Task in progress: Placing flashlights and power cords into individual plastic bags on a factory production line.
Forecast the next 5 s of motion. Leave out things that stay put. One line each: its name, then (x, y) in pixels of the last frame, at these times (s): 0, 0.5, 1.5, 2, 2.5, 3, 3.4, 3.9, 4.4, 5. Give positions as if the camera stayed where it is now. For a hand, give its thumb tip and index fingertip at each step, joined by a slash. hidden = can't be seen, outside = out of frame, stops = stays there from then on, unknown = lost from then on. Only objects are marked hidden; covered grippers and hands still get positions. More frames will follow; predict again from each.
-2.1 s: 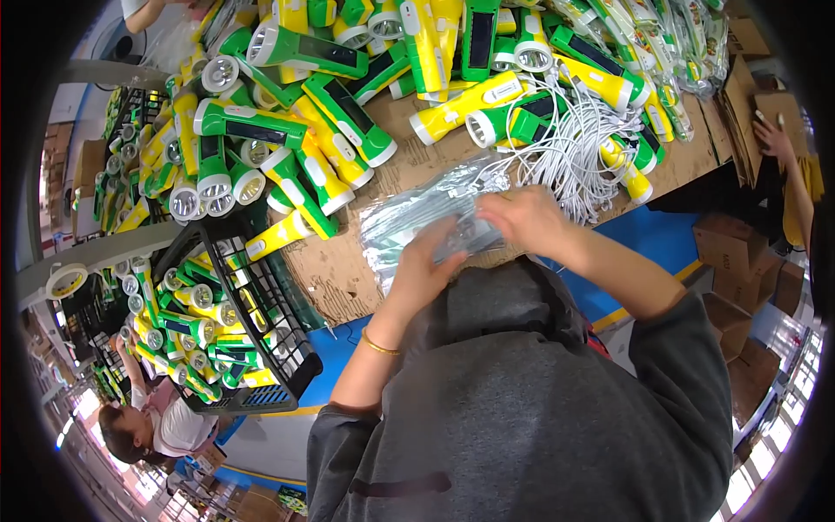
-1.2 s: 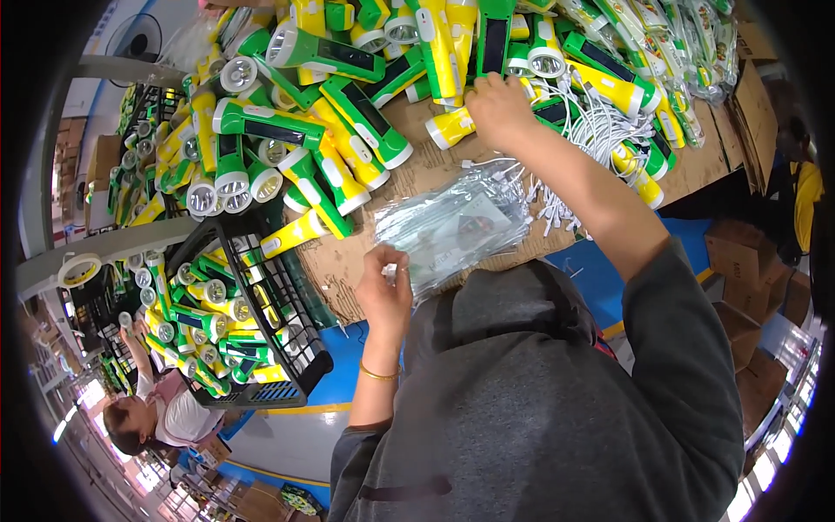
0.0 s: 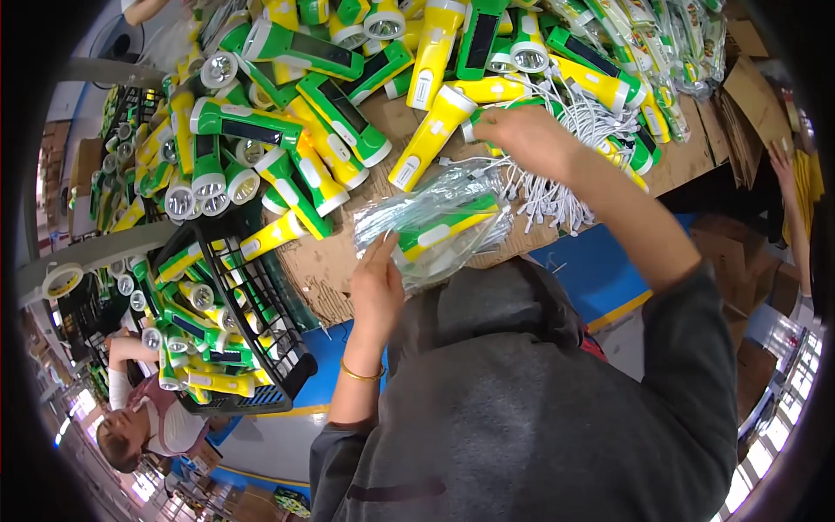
green and yellow flashlight: (447, 226) (447, 227) (430, 231) outside hidden hidden hidden hidden hidden hidden
green and yellow flashlight: (432, 138) (432, 138) (432, 138) (432, 138) (432, 138) (432, 138) (432, 138) (425, 139) (358, 178) (456, 213)
clear printed plastic bag: (441, 232) (443, 233) (429, 227) outside hidden hidden hidden hidden hidden hidden
clear printed plastic bag: hidden hidden hidden (438, 222) (430, 221) (430, 222) (430, 220) (422, 230) (422, 239) (439, 223)
white power cord: (489, 159) (381, 158) hidden hidden hidden hidden hidden hidden hidden hidden
left hand: (388, 262)/(393, 236) (401, 253)/(392, 222) (435, 232)/(424, 214) (427, 246)/(419, 225) (431, 266)/(429, 260) (460, 248)/(463, 226) (454, 247)/(456, 236) (359, 262)/(353, 254) (397, 268)/(396, 247) (409, 265)/(414, 224)
right hand: (488, 148)/(483, 142) (412, 146)/(387, 142) (456, 216)/(452, 213) (654, 7)/outside (447, 260)/(444, 251) (477, 239)/(463, 229) (466, 236)/(457, 229) (459, 174)/(448, 159) (408, 210)/(386, 164) (453, 229)/(449, 224)

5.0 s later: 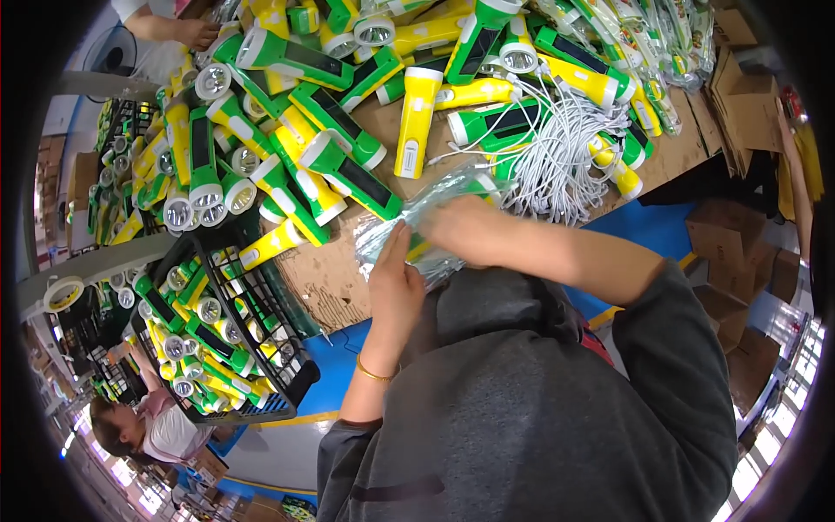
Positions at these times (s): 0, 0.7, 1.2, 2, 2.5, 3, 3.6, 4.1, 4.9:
green and yellow flashlight: (450, 215) (441, 234) (420, 237) (421, 235) outside hidden hidden hidden hidden
clear printed plastic bag: (434, 226) (438, 240) (423, 241) (425, 235) outside hidden hidden hidden hidden
white power cord: hidden (365, 190) (408, 236) hidden hidden hidden hidden hidden hidden
left hand: (406, 269)/(410, 228) (410, 264)/(397, 235) (389, 266)/(381, 232) (400, 245)/(392, 226) (402, 256)/(396, 245) (429, 272)/(431, 259) (414, 258)/(414, 253) (442, 237)/(445, 227) (411, 256)/(414, 251)
right hand: (448, 231)/(445, 226) (390, 166)/(373, 162) (466, 225)/(455, 220) (451, 219)/(451, 215) outside (450, 266)/(441, 256) (472, 220)/(469, 216) (449, 230)/(441, 225) (606, 184)/(616, 169)

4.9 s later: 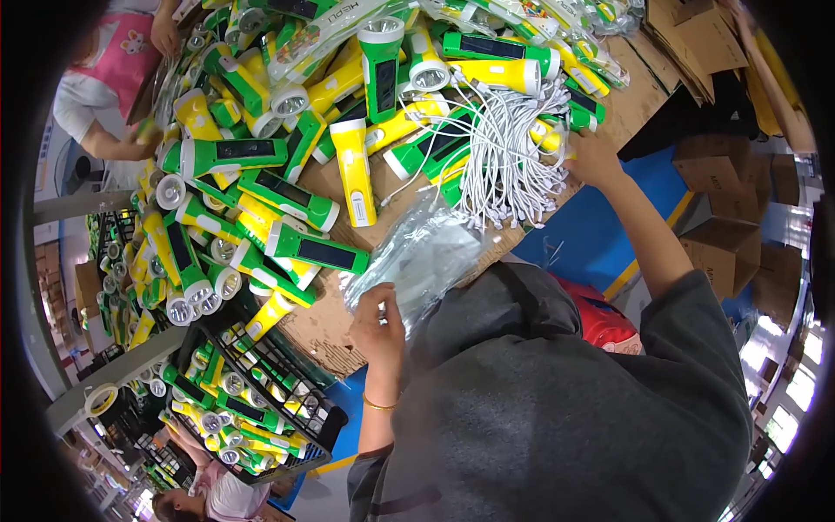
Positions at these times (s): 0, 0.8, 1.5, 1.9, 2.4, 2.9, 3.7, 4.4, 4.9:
green and yellow flashlight: (561, 144) (392, 349) (423, 276) (422, 275) (403, 278) (380, 291) hidden hidden hidden
clear printed plastic bag: (417, 265) (414, 258) (418, 270) (421, 271) (406, 277) (395, 284) hidden hidden hidden
white power cord: hidden hidden (434, 183) (246, 238) (419, 269) hidden hidden hidden hidden
left hand: (389, 297)/(389, 293) (409, 310)/(386, 275) (387, 311)/(384, 282) (393, 304)/(380, 279) (395, 311)/(379, 277) (352, 319)/(337, 296) (424, 301)/(412, 282) (406, 300)/(407, 292) (409, 298)/(408, 290)
right hand: (568, 162)/(574, 143) (432, 333)/(401, 307) (439, 177)/(430, 171) (315, 222)/(294, 209) (450, 278)/(442, 270) (430, 265)/(424, 255) outside (422, 293)/(424, 289) (451, 247)/(451, 243)

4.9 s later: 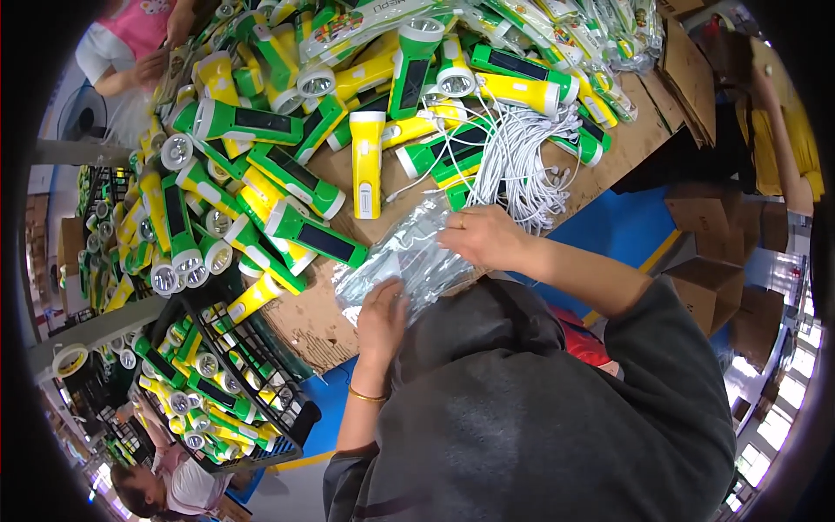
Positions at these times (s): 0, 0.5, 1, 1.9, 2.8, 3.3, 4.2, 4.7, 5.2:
green and yellow flashlight: (522, 65) (522, 65) (522, 65) (522, 65) (522, 65) (504, 64) (399, 321) (431, 247) (408, 269)
left hand: (402, 297)/(402, 289) (413, 268)/(411, 262) (416, 267)/(410, 259) (411, 274)/(409, 275) (399, 278)/(394, 272) (371, 289)/(368, 289) (384, 303)/(360, 277) (398, 313)/(395, 271) (376, 304)/(366, 278)
right hand: (452, 251)/(453, 246) (421, 261)/(421, 257) (426, 257)/(422, 253) (426, 257)/(416, 252) (437, 263)/(431, 258) (511, 73)/(518, 58) (416, 335)/(371, 336) (424, 277)/(419, 270) (409, 132)/(393, 123)

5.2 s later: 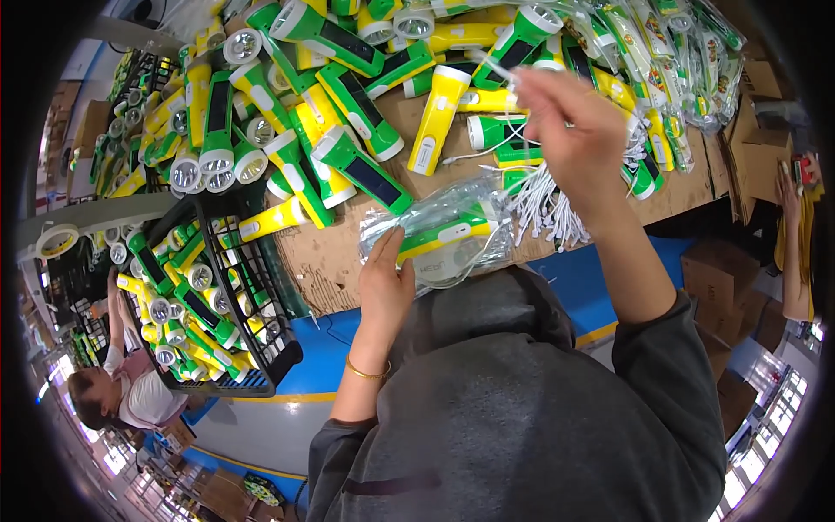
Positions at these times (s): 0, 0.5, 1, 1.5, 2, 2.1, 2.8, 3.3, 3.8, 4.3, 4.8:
green and yellow flashlight: (446, 235) (447, 238) (439, 225) (508, 153) hidden hidden hidden hidden hidden hidden hidden
green and yellow flashlight: (611, 115) (611, 115) (611, 115) (611, 115) (611, 115) (611, 115) (611, 115) (611, 115) (600, 108) (407, 290) (456, 230)
clear printed plastic bag: (441, 238) (440, 237) (442, 225) (502, 154) hidden hidden hidden hidden hidden hidden hidden
clear printed plastic bag: hidden hidden hidden (445, 242) (436, 239) (439, 232) (449, 229) (436, 224) (459, 229) (459, 223) (442, 232)
white power cord: (511, 183) (454, 261) hidden hidden hidden hidden hidden hidden hidden hidden hidden
left hand: (403, 259)/(402, 230) (409, 261)/(405, 224) (407, 232)/(401, 206) (379, 242)/(368, 237) (436, 274)/(440, 253) (431, 268)/(435, 252) (431, 254)/(433, 236) (441, 243)/(442, 240) (403, 244)/(407, 233) (434, 269)/(426, 224) (406, 260)/(410, 227)
right hand: (521, 101)/(508, 87) (489, 247)/(492, 241) (478, 209)/(475, 201) (567, 112)/(564, 116) (503, 181)/(497, 158) (458, 255)/(448, 242) (486, 223)/(483, 218) (466, 235)/(457, 228) (608, 119)/(610, 101) (451, 283)/(435, 238) (520, 153)/(513, 146)

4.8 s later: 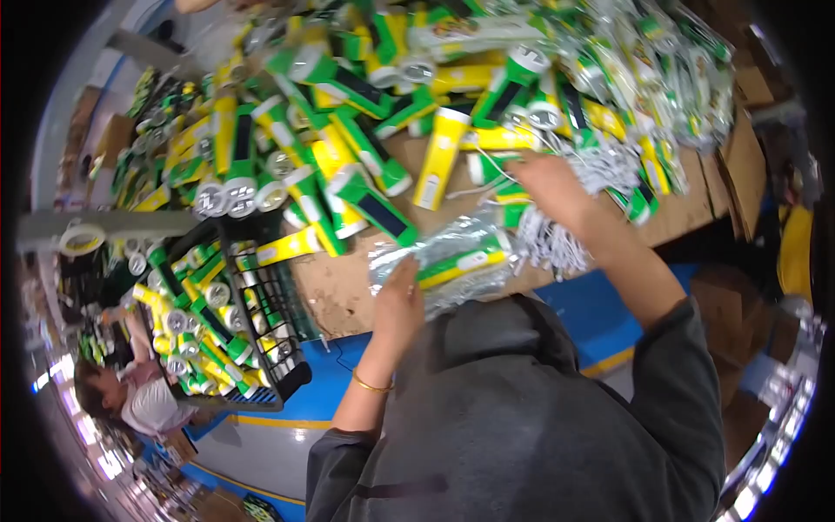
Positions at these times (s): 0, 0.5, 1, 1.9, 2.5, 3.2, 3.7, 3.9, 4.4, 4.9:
green and yellow flashlight: (463, 262) (465, 268) (448, 262) (441, 257) (441, 259) (468, 254) (451, 255) (427, 267) (532, 95) hidden
clear printed plastic bag: (450, 264) (451, 273) (447, 270) (441, 263) (443, 267) (468, 259) (455, 257) (434, 268) (533, 95) hidden
white power cord: (498, 170) (424, 214) (432, 253) (422, 248) hidden hidden hidden hidden hidden hidden
left hand: (417, 289)/(421, 260) (439, 278)/(433, 251) (429, 282)/(424, 244) (397, 272)/(405, 245) (420, 273)/(423, 255) (432, 278)/(434, 271) (433, 257)/(424, 252) (493, 248)/(489, 233) (435, 302)/(424, 281) (441, 302)/(441, 284)
right hand: (521, 190)/(515, 184) (431, 206)/(416, 193) (477, 265)/(472, 264) (500, 236)/(482, 216) (457, 250)/(449, 243) (509, 242)/(487, 219) (497, 232)/(496, 227) (497, 239)/(492, 234) (633, 91)/(631, 90) (469, 286)/(462, 272)

